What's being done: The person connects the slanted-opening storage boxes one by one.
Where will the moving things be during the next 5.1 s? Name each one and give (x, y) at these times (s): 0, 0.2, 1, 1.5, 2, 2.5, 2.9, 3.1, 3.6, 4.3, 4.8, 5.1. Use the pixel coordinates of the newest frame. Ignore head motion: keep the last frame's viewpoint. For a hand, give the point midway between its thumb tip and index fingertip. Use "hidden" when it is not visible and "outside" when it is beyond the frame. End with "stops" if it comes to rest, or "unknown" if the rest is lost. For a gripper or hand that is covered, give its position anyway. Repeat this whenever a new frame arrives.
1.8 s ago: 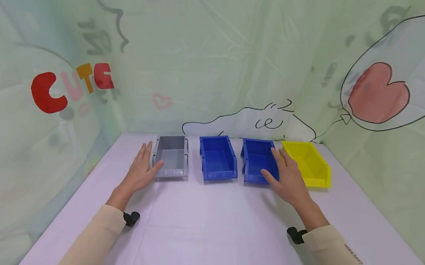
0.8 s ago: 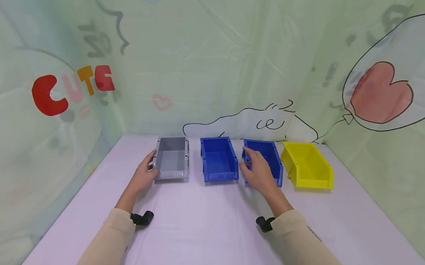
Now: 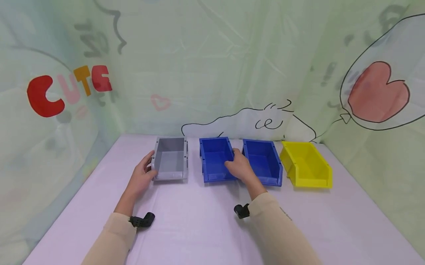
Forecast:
blue storage bin: (217, 159) (217, 160) (215, 153) (209, 150) (206, 150) stops
right hand: (240, 155) (243, 156) (241, 153) (236, 150) (232, 151) (232, 148) stops

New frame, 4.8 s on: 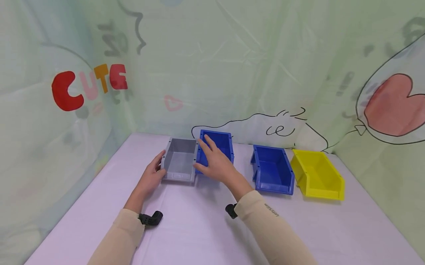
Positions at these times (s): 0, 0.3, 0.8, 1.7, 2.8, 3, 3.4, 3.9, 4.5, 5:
blue storage bin: (215, 153) (215, 153) (215, 154) hidden (213, 163) stops

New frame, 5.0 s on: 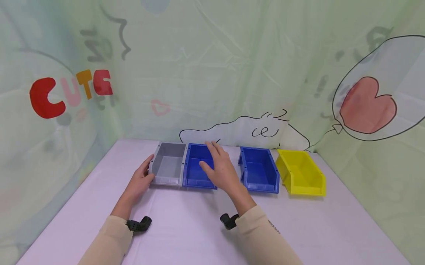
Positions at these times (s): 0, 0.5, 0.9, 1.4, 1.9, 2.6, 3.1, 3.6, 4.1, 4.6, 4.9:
blue storage bin: (259, 170) (259, 170) (259, 170) (259, 170) (259, 170) (256, 170) (256, 168) (254, 163) (245, 158) (239, 158) (238, 158)
right hand: (213, 152) (234, 146) (254, 142) (274, 148) (281, 159) (282, 166) (282, 166) (281, 161) (271, 155) (265, 154) (264, 154)

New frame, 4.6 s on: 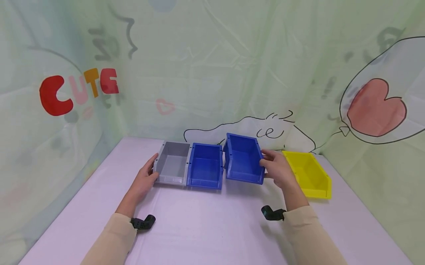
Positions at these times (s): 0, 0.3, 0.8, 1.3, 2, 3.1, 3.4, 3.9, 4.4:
right hand: (270, 155) (269, 155) (270, 157) (268, 156) (269, 151) (250, 149) (240, 154) (232, 162) (231, 164)

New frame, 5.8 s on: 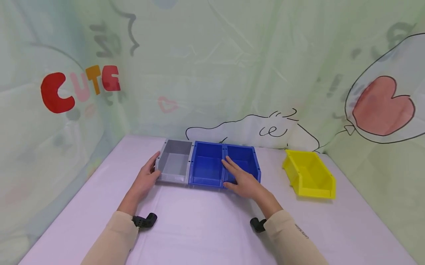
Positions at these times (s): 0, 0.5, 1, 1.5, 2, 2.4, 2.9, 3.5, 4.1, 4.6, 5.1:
yellow storage bin: (309, 174) (309, 174) (309, 174) (309, 174) (309, 174) (309, 174) (309, 174) (309, 174) (307, 175) (303, 175) (300, 171)
right hand: (232, 171) (232, 172) (237, 161) (255, 151) (273, 143) (290, 142) (313, 147) (337, 164) (337, 176) (332, 176) (328, 172)

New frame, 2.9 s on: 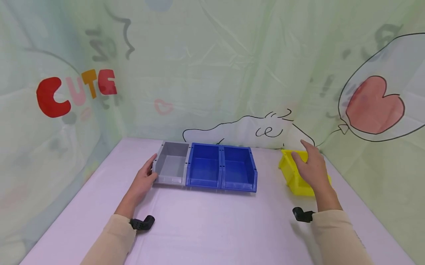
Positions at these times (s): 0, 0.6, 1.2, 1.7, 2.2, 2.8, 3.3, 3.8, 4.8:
yellow storage bin: (305, 173) (305, 173) (302, 174) (298, 174) (295, 170) (287, 162) (279, 161) (277, 162) (276, 163)
right hand: (307, 146) (332, 162) (331, 175) (327, 175) (323, 171) (314, 163) (306, 161) (304, 162) (301, 162)

